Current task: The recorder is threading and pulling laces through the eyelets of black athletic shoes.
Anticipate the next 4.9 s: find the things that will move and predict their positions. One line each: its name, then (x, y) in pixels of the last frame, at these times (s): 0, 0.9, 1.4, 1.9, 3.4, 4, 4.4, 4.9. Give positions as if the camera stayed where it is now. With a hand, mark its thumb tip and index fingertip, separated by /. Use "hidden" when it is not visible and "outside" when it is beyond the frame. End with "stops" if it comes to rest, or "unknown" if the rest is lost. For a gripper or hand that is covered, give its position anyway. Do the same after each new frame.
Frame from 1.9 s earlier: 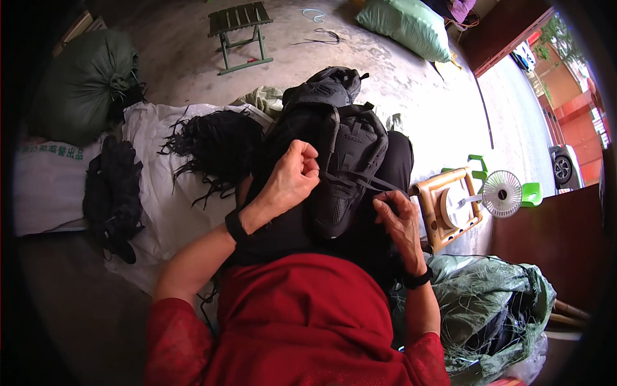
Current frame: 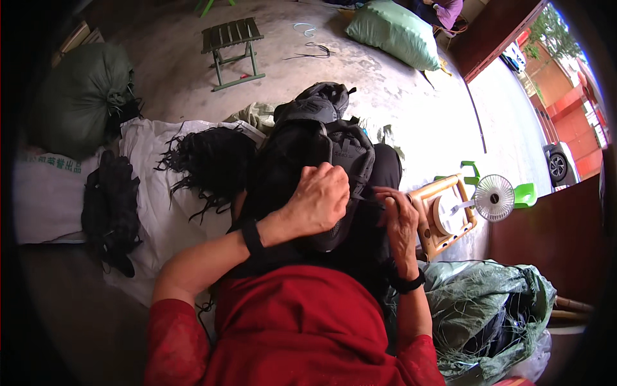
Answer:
black athletic shoe: (353, 179) (344, 187) (330, 196) (330, 196) (337, 181) (328, 181) (333, 181) (352, 183)
flat black shoelace: (361, 196) (479, 166) (477, 137) (340, 178) (342, 190) (340, 192) (345, 193) (360, 205)
left hand: (342, 202)/(343, 197) (325, 129)/(329, 129) (398, 192)/(406, 189) (231, 79)/(240, 78) (318, 180)/(315, 178) (315, 180)/(312, 180) (324, 182)/(325, 180) (332, 198)/(332, 200)
right hand: (389, 197)/(383, 192) (563, 113)/(550, 108) unknown

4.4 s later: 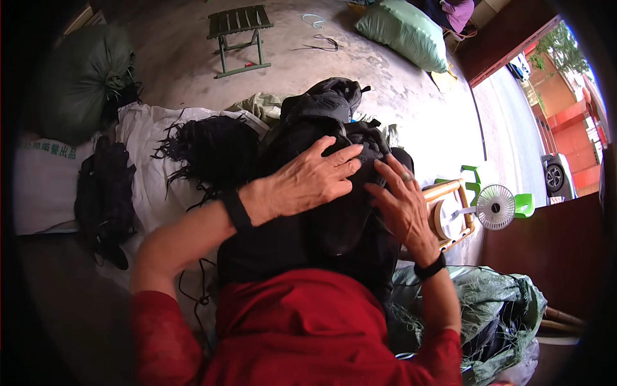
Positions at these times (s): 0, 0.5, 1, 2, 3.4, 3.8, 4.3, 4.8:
black athletic shoe: (355, 191) (371, 192) (375, 193) (374, 188) (356, 187) (349, 194) (351, 196) (371, 180)
flat black shoelace: (357, 198) (370, 211) (399, 186) (422, 206) (367, 200) (360, 193) (419, 179) (449, 172)
left hand: (337, 186)/(338, 184) (343, 202)/(343, 204) (352, 209)/(359, 200) (347, 207)/(350, 199) (335, 189)/(328, 187) (369, 174)/(372, 175) (345, 176)/(365, 170) (358, 208)/(359, 209)
right hand: (376, 199)/(378, 189) (375, 216)/(381, 215) (454, 153)/(448, 153) (556, 201)/(554, 193) (389, 211)/(384, 205) (401, 184)/(390, 183) unknown

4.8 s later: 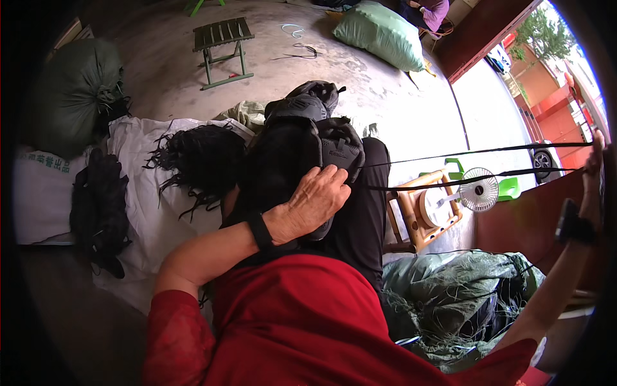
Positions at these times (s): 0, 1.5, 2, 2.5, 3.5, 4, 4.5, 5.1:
black athletic shoe: (345, 166) (329, 180) stops
flat black shoelace: (424, 159) (434, 152) (325, 178) (312, 176) (313, 178) (300, 176) (305, 159) (315, 181)
left hand: (337, 195)/(337, 195) (378, 180)/(381, 167) (169, 100)/(174, 95) (112, 81)/(118, 77) (97, 85)/(102, 82) (87, 73)/(93, 69) unknown

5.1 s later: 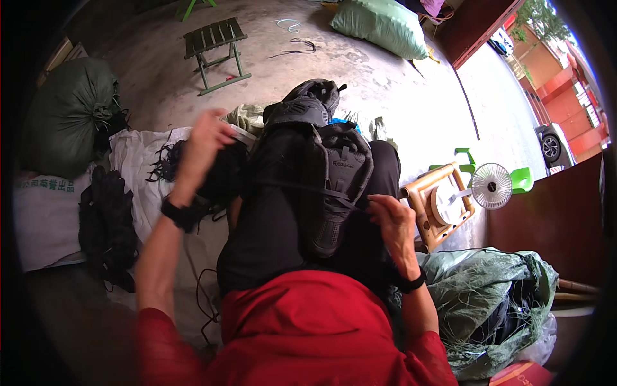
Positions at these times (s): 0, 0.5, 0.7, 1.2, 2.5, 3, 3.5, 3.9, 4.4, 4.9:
flat black shoelace: (323, 192) (335, 198) (333, 197) (336, 198) (357, 204) (380, 171) (389, 183) (376, 189) (356, 197) (373, 190)
left hand: (214, 118)/(224, 115) (300, 205)/(302, 203) (299, 198)/(299, 199) (309, 185)/(307, 185) (319, 188)/(323, 184) (331, 199)/(330, 189) (319, 183)/(327, 181) (331, 201)/(338, 194) (343, 198)/(338, 194) (337, 186)/(338, 180)
right hand: (378, 205)/(373, 197) (364, 201)/(364, 202) (364, 198)/(363, 201) (360, 199)/(364, 200) (360, 202)/(367, 194) (437, 126)/(438, 129) (529, 184)/(524, 182) (411, 186)/(409, 186) (377, 200)/(375, 199) (404, 173)/(400, 170)

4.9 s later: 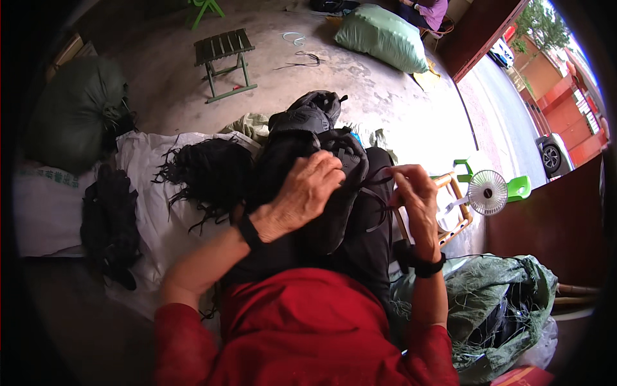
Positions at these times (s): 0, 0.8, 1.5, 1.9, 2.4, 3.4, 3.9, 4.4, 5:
black athletic shoe: (341, 191) (338, 188) (323, 190) (340, 189) (342, 195) (343, 185) (340, 182) (340, 180) (340, 203)
flat black shoelace: (371, 191) (337, 200) (334, 183) (381, 168) (368, 175) (342, 188) (339, 182) (334, 184) (399, 154)
left hand: (337, 187)/(338, 181) (308, 189)/(305, 182) (344, 168)/(341, 178) (323, 190)/(336, 175) (343, 198)/(360, 172) (326, 160)/(339, 142) (323, 159)/(338, 146) (331, 163)/(343, 144) (345, 195)/(353, 164)
right hand: (399, 175)/(396, 173) (354, 208)/(352, 207) (342, 193)/(338, 191) (448, 153)/(438, 153) unknown

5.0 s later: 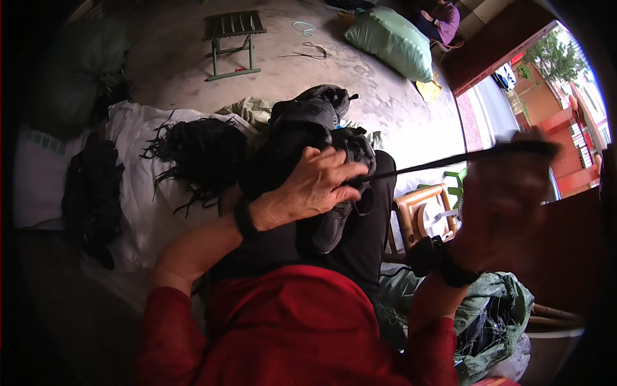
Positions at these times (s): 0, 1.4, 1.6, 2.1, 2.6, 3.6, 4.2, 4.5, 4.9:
black athletic shoe: (345, 203) (345, 188) (339, 188) (338, 187) (341, 188) stops
flat black shoelace: (424, 167) (330, 185) (327, 187) (296, 173) (256, 173) (342, 185) (347, 186) (346, 184) (344, 190)
left hand: (350, 196)/(363, 166) (154, 102)/(157, 94) (296, 176)/(295, 174) (205, 149)/(216, 142) (59, 167)/(62, 156) (333, 181)/(333, 178) (336, 185)/(339, 185) (333, 185)/(344, 177) (336, 184)/(357, 133)
right hand: (531, 157)/(519, 153) (381, 173)/(375, 168) (380, 161)/(373, 155) (374, 156)/(366, 156) (360, 163)/(363, 163) (362, 166)/(356, 159) (363, 168)/(357, 161) (364, 168)/(357, 161) (377, 171)/(376, 159)

